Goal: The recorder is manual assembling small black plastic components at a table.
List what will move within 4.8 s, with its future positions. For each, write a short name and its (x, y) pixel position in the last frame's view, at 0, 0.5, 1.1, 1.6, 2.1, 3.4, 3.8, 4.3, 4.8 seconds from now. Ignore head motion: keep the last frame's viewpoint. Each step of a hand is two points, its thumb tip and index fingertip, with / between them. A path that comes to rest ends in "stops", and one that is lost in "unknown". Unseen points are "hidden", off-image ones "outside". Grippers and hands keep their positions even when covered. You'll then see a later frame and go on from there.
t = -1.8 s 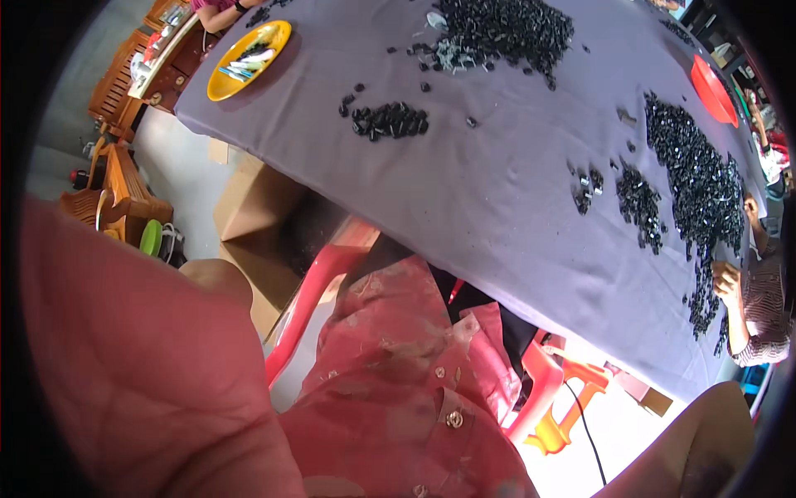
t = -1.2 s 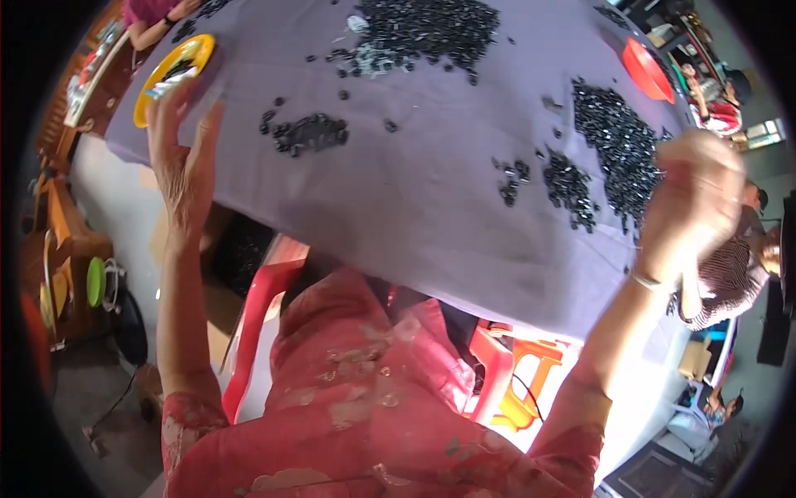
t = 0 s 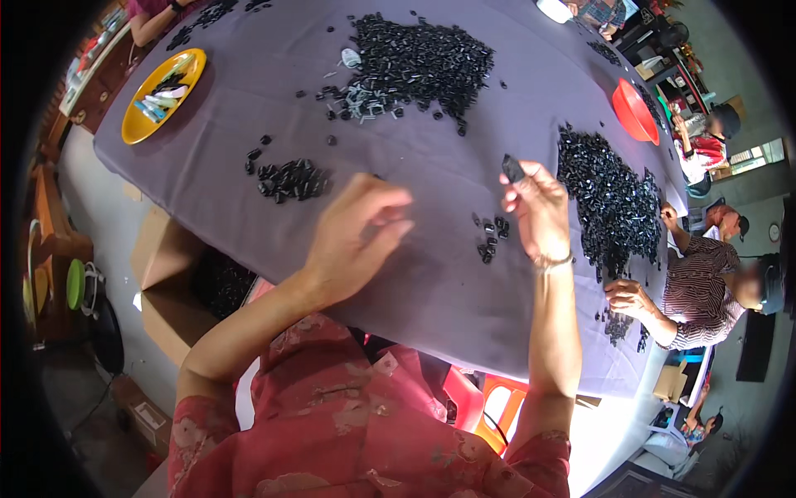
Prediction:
dark thumb sleeve with blue rim: (511, 168) (477, 253) (444, 252) (422, 245) (411, 237) hidden hidden hidden (397, 232)
left hand: (400, 224)/(406, 202) (444, 259)/(455, 226) (419, 255)/(433, 247) (404, 248)/(412, 233) (409, 253)/(408, 238) (408, 263)/(418, 258) (416, 259)/(429, 252) (402, 252)/(421, 247) (397, 273)/(415, 269)
right hand: (514, 173)/(509, 166) (488, 253)/(466, 259) (448, 256)/(444, 244) (427, 252)/(428, 234) (413, 249)/(422, 225) (425, 253)/(424, 242) (418, 250)/(429, 242) (414, 255)/(417, 235) (412, 245)/(413, 227)

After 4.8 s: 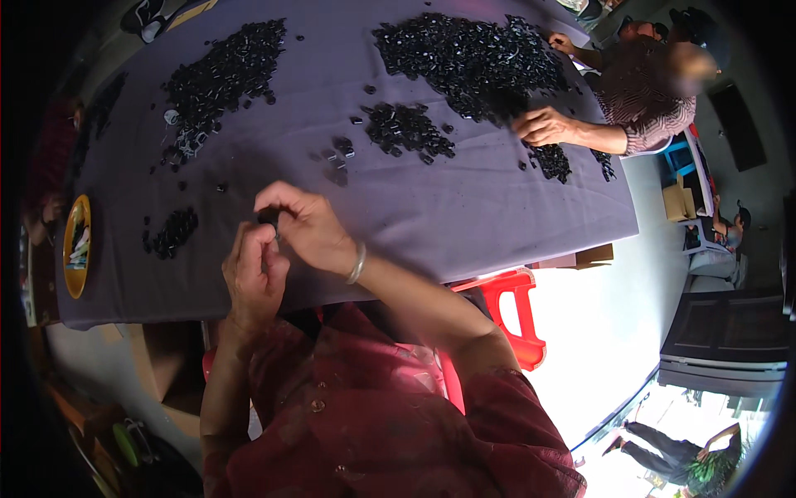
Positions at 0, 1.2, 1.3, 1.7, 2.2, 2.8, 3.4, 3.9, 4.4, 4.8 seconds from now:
dark thumb sleeve with blue rim: (267, 217) (505, 118) (543, 128) (540, 152) (521, 161) (483, 182) (436, 211) (379, 230) (311, 243) (287, 239)
bunch of small black plastic parts: (550, 161) (550, 161) (550, 161) (538, 149) (521, 150) (479, 166) (428, 191) (367, 210) (293, 230) (269, 226)
left hand: (269, 249)/(272, 235) (264, 267)/(255, 237) (252, 263)/(242, 235) (237, 261)/(227, 235) (240, 259)/(231, 233) (234, 269)/(225, 252) (238, 268)/(229, 249) (239, 269)/(230, 246) (237, 276)/(226, 253) (256, 268)/(239, 234)
right hand: (271, 218)/(259, 204) (495, 104)/(497, 91) (537, 115)/(548, 101) (533, 148)/(547, 126) (517, 156)/(520, 134) (473, 176)/(474, 149) (424, 211)/(422, 179) (370, 230)/(359, 201) (311, 236)/(287, 220) (290, 228)/(265, 217)

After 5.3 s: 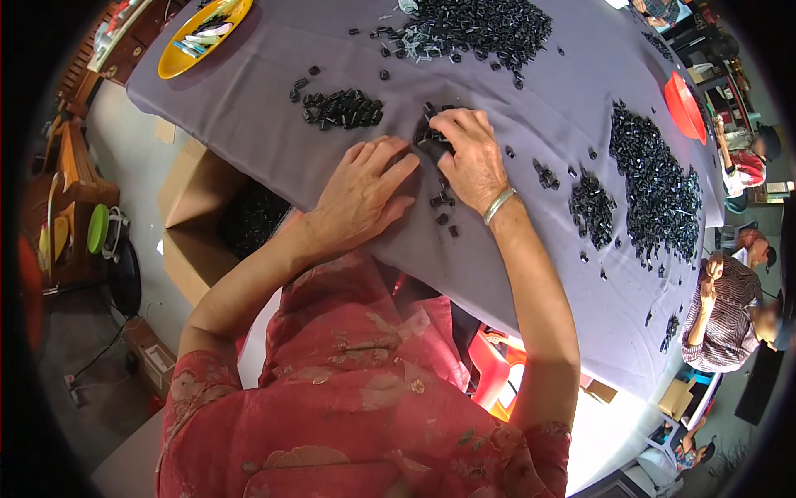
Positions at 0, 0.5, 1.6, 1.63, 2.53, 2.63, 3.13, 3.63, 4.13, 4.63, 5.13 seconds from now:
dark thumb sleeve with blue rim: (434, 149) (469, 133) (601, 293) (597, 291) (551, 175) (611, 217) (640, 312) (518, 213) (546, 174) (489, 189) (478, 196)
bunch of small black plastic parts: (435, 129) (464, 121) (475, 127) stops
left hand: (401, 200)/(415, 162) (391, 201)/(396, 168) (374, 190)/(390, 162) (374, 190)/(389, 162) (374, 183)/(388, 159) (370, 183)/(381, 159) (387, 199)/(395, 167) (390, 201)/(398, 168) (390, 201)/(397, 168) (397, 198)/(407, 180) (458, 184)/(466, 176)
right hand: (447, 145)/(435, 124) (466, 131)/(467, 104) (608, 282)/(615, 272) (601, 282)/(611, 273) (560, 193)/(562, 166) (615, 227)/(619, 205) (644, 316)/(648, 307) (530, 221)/(525, 203) (539, 167)/(533, 165) (505, 189)/(492, 174) (472, 181)/(482, 181)

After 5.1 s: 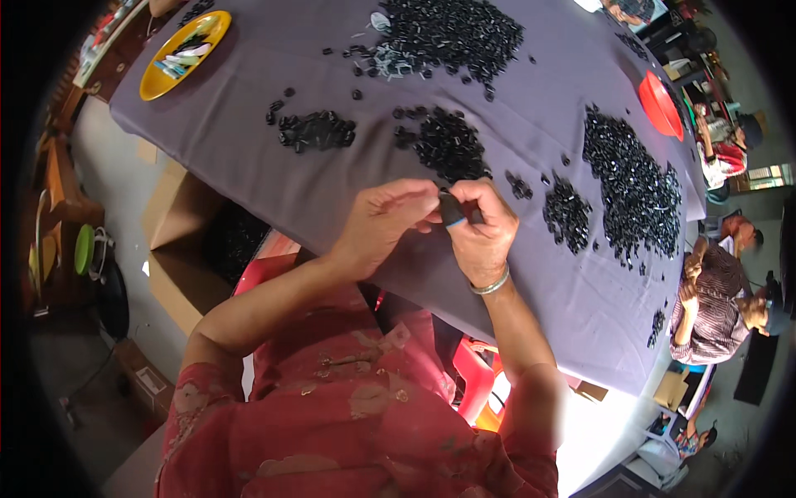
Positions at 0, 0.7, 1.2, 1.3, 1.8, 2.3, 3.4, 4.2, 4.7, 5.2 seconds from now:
dark thumb sleeve with blue rim: (450, 209) (426, 184) (534, 163) (544, 169) (503, 184) (500, 202) hidden hidden (415, 209) (418, 143)
bunch of small black plastic parts: (448, 143) (439, 129) (436, 139) stops
small black plastic piece: (439, 193) (391, 172) (387, 167) (386, 173) (394, 187) (396, 196) (374, 194) (367, 202) (371, 207) (375, 215)
left hand: (430, 200)/(438, 191) (389, 176)/(391, 171) (386, 174)/(389, 165) (386, 180)/(392, 173) (392, 196)/(396, 185) (395, 204)/(396, 192) (376, 203)/(378, 192) (365, 211)/(368, 200) (369, 214)/(370, 205) (369, 223)/(371, 211)
right hand: (444, 195)/(453, 194) (446, 187)/(427, 139) (532, 152)/(519, 141) (541, 157)/(528, 152) (495, 172)/(492, 166) (496, 195)/(494, 193) (393, 301)/(389, 286) (453, 315)/(448, 311) (426, 200)/(416, 178) (430, 141)/(418, 130)

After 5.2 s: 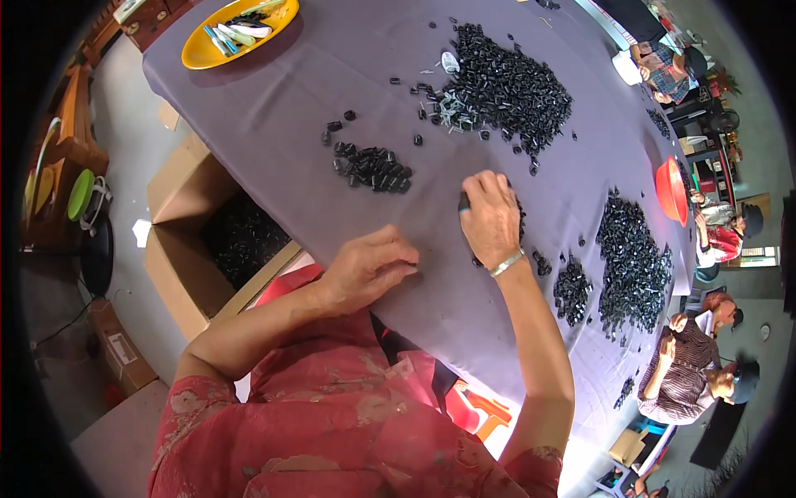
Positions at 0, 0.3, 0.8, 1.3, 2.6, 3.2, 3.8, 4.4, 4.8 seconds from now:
dark thumb sleeve with blue rim: (464, 202) (457, 133) (438, 192) (477, 208) (485, 207) (491, 251) (481, 252) (490, 250) (473, 244)
small black plastic piece: (414, 265) (417, 267) (417, 269) (417, 270) (426, 254) (471, 237) (468, 241) (470, 242) (460, 238)
left hand: (406, 271)/(413, 261) (410, 274)/(417, 264) (409, 278)/(417, 266) (408, 278)/(417, 266) (418, 261)/(423, 251) (468, 243)/(471, 235) (461, 246)/(465, 238) (466, 247)/(469, 239) (458, 243)/(458, 236)
right hand: (474, 202)/(468, 191) (469, 137)/(461, 114) (444, 186)/(448, 145) (490, 203)/(474, 171) (480, 205)/(479, 201) (484, 241)/(489, 224) (484, 243)/(491, 225) (484, 241)/(487, 230) (474, 241)/(475, 232)

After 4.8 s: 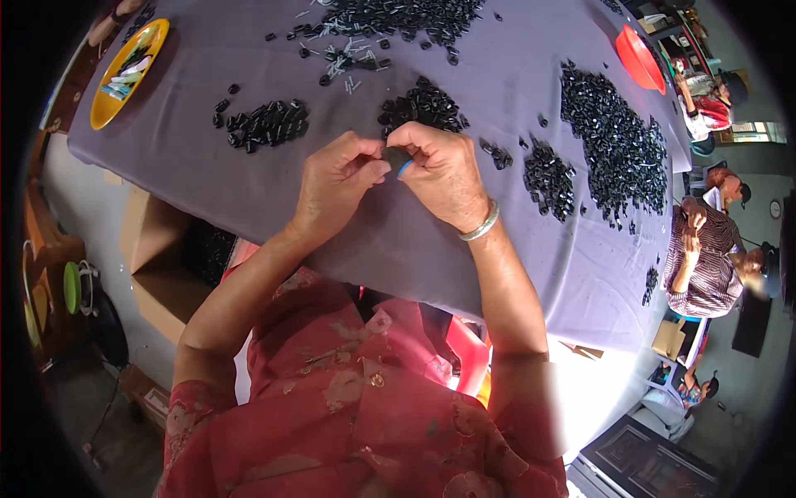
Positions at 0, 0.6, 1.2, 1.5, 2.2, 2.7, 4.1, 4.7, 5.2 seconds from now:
dark thumb sleeve with blue rim: (398, 159) (438, 127) (461, 118) (518, 140) (481, 153) (447, 141) (431, 148) (421, 158) (423, 160)
small black plastic piece: (383, 159) (386, 151) (380, 147) (388, 149) (389, 150) (394, 150) (397, 152) stops
small black plastic clip: hidden hidden hidden hidden hidden (420, 135) (408, 143) (402, 150) (403, 152)
left hand: (383, 166)/(380, 158) (384, 160)/(382, 152) (379, 157)/(378, 147) (387, 159)/(384, 151) (388, 161)/(387, 152) (394, 159)/(394, 149) (395, 162)/(393, 154) stops
right hand: (399, 157)/(393, 145) (431, 122)/(426, 113) (456, 110)/(451, 98) (527, 148)/(508, 128) (494, 148)/(489, 136) (430, 134)/(425, 122) (417, 140)/(413, 130) (412, 151)/(405, 140) (412, 152)/(406, 140)

